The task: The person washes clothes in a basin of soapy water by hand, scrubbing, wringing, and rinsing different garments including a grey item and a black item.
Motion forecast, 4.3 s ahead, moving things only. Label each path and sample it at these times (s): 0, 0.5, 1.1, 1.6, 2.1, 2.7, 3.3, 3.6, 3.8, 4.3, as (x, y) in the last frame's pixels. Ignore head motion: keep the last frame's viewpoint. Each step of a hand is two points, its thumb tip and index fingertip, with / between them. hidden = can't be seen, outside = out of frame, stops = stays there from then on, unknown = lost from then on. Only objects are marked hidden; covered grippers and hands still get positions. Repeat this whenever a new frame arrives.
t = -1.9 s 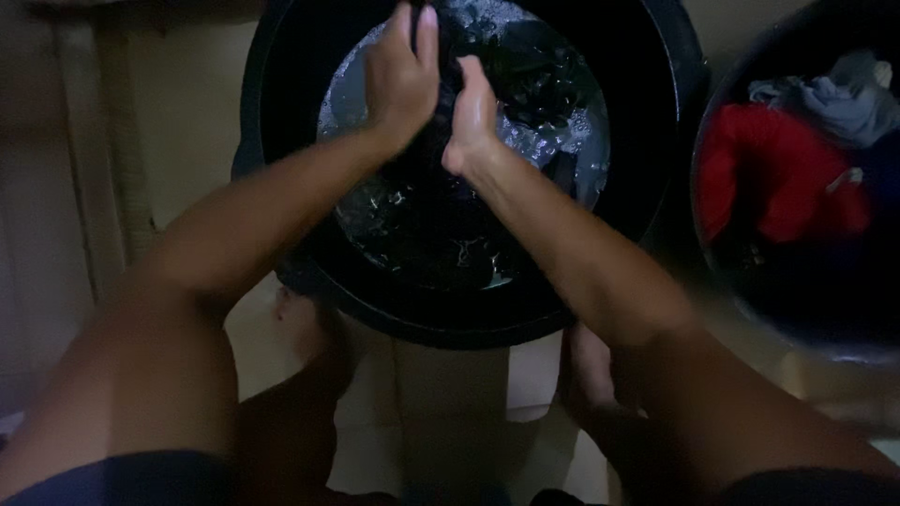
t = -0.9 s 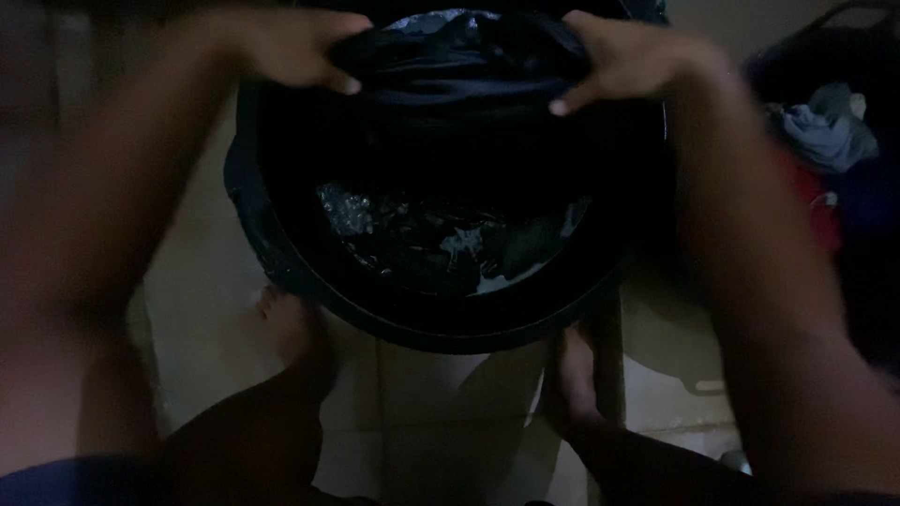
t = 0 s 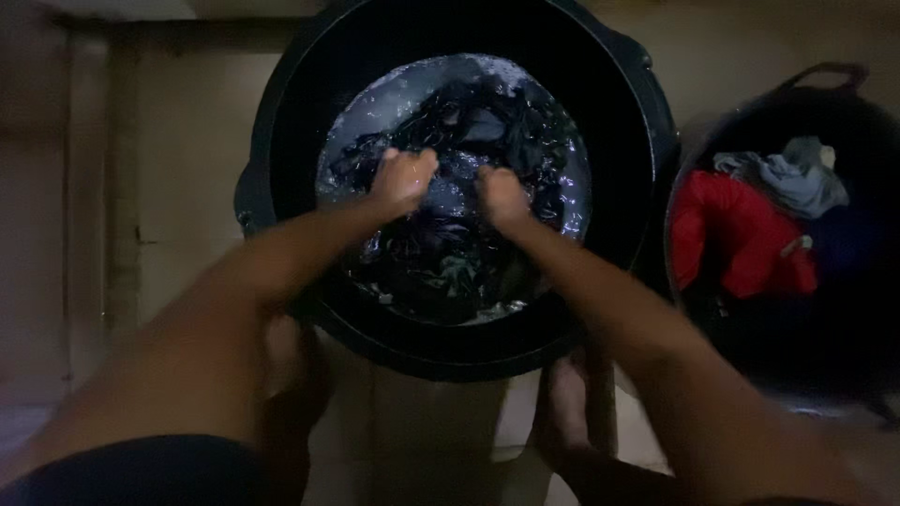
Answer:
black garment: (453, 162) (497, 102) (450, 168) (449, 172) (428, 165) (450, 182) (430, 161) (460, 157) (464, 125) (469, 114)
left hand: (435, 164)/(429, 169) (452, 69)/(446, 58) (504, 159)/(482, 161) (480, 108)/(469, 131) (479, 111)/(470, 139) (488, 117)/(475, 136) (490, 146)/(478, 167) (452, 111)/(421, 138) (437, 94)/(418, 58) (428, 185)/(445, 152)
right hand: (482, 182)/(485, 184) (574, 22)/(569, 42) (499, 148)/(470, 144) (483, 136)/(467, 137) (498, 122)/(471, 125) (490, 127)/(464, 133) (495, 122)/(478, 133) (509, 111)/(506, 122) (527, 94)/(546, 69) (470, 204)/(484, 175)

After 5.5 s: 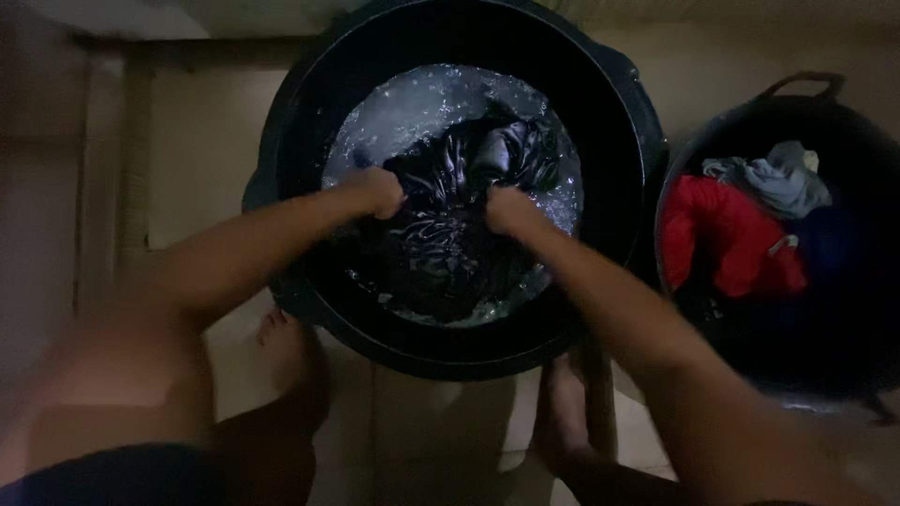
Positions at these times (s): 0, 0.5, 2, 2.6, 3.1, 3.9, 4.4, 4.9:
black garment: (453, 183) (458, 188) (453, 186) (467, 178) (466, 186) (466, 157) (456, 183) (439, 180)
left hand: (402, 206)/(385, 201) (433, 138)/(432, 147) (479, 106)/(474, 130) (475, 156)/(472, 167) (437, 219)/(436, 185) (412, 138)/(424, 112) (509, 211)/(502, 213) (509, 152)/(492, 182)
right hand: (491, 208)/(500, 198) (499, 153)/(479, 158) (482, 138)/(459, 144) (473, 149)/(468, 152) (480, 231)/(513, 179) (541, 138)/(533, 138) (501, 154)/(463, 180) (469, 164)/(455, 173)

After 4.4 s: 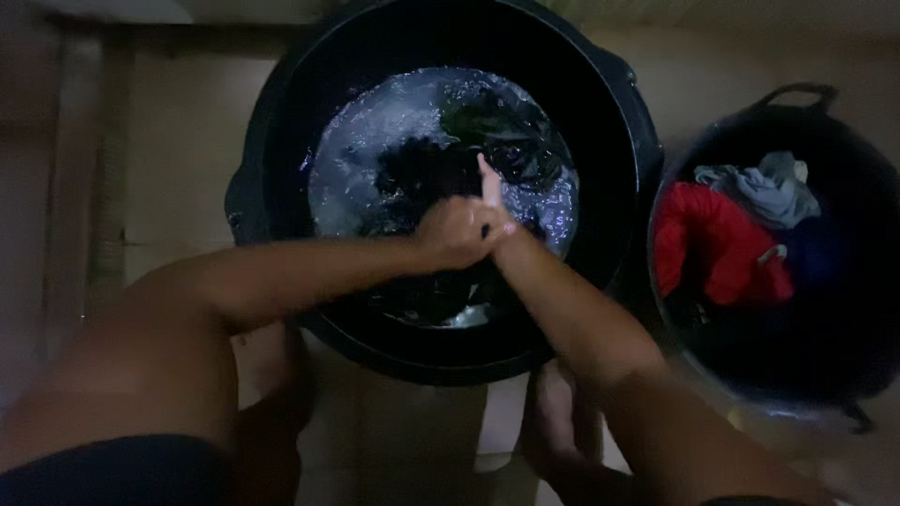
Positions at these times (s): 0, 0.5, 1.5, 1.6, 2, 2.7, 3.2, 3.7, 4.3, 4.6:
black garment: (439, 180) (423, 177) (421, 172) (433, 172) (414, 163) (430, 194) (432, 220) (463, 63) (450, 210) (442, 211)
left hand: (492, 207)/(486, 209) (491, 148)/(475, 178) (481, 159)/(475, 177) (480, 147)/(468, 167) (419, 77)/(411, 114) (393, 265)/(413, 246) (387, 260)/(370, 263) outside/(299, 7) (413, 236)/(404, 235) (406, 176)/(405, 155)
right hand: (484, 151)/(446, 177) (452, 161)/(439, 171) (471, 139)/(446, 143) (459, 143)/(443, 150) (443, 144)/(441, 164) (490, 257)/(487, 239) (498, 253)/(495, 244) outside (499, 251)/(489, 238) (486, 165)/(471, 144)

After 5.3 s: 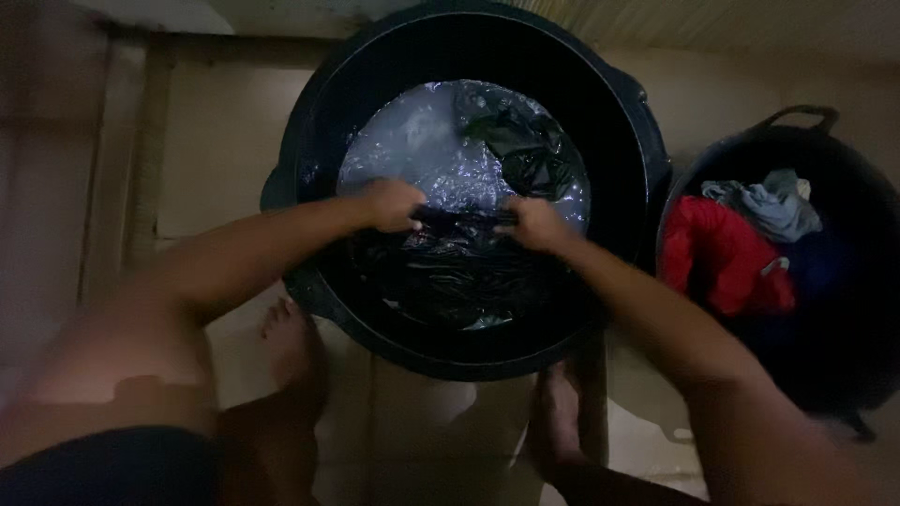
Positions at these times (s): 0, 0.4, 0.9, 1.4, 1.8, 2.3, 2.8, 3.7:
black garment: (457, 256) (496, 166) (511, 105) (483, 166) (465, 190) (470, 171) (465, 171) (476, 154)
left hand: (417, 231)/(417, 209) (393, 90)/(396, 70) outside (424, 91)/(418, 74) (443, 302)/(449, 277) (443, 205)/(443, 204) (451, 262)/(457, 248) (396, 156)/(396, 98)
right hand: (511, 228)/(503, 203) (607, 121)/(608, 124) (750, 32)/(728, 80) (557, 117)/(568, 107) (485, 301)/(489, 274) (511, 209)/(501, 213) (525, 227)/(525, 215) (576, 128)/(564, 133)

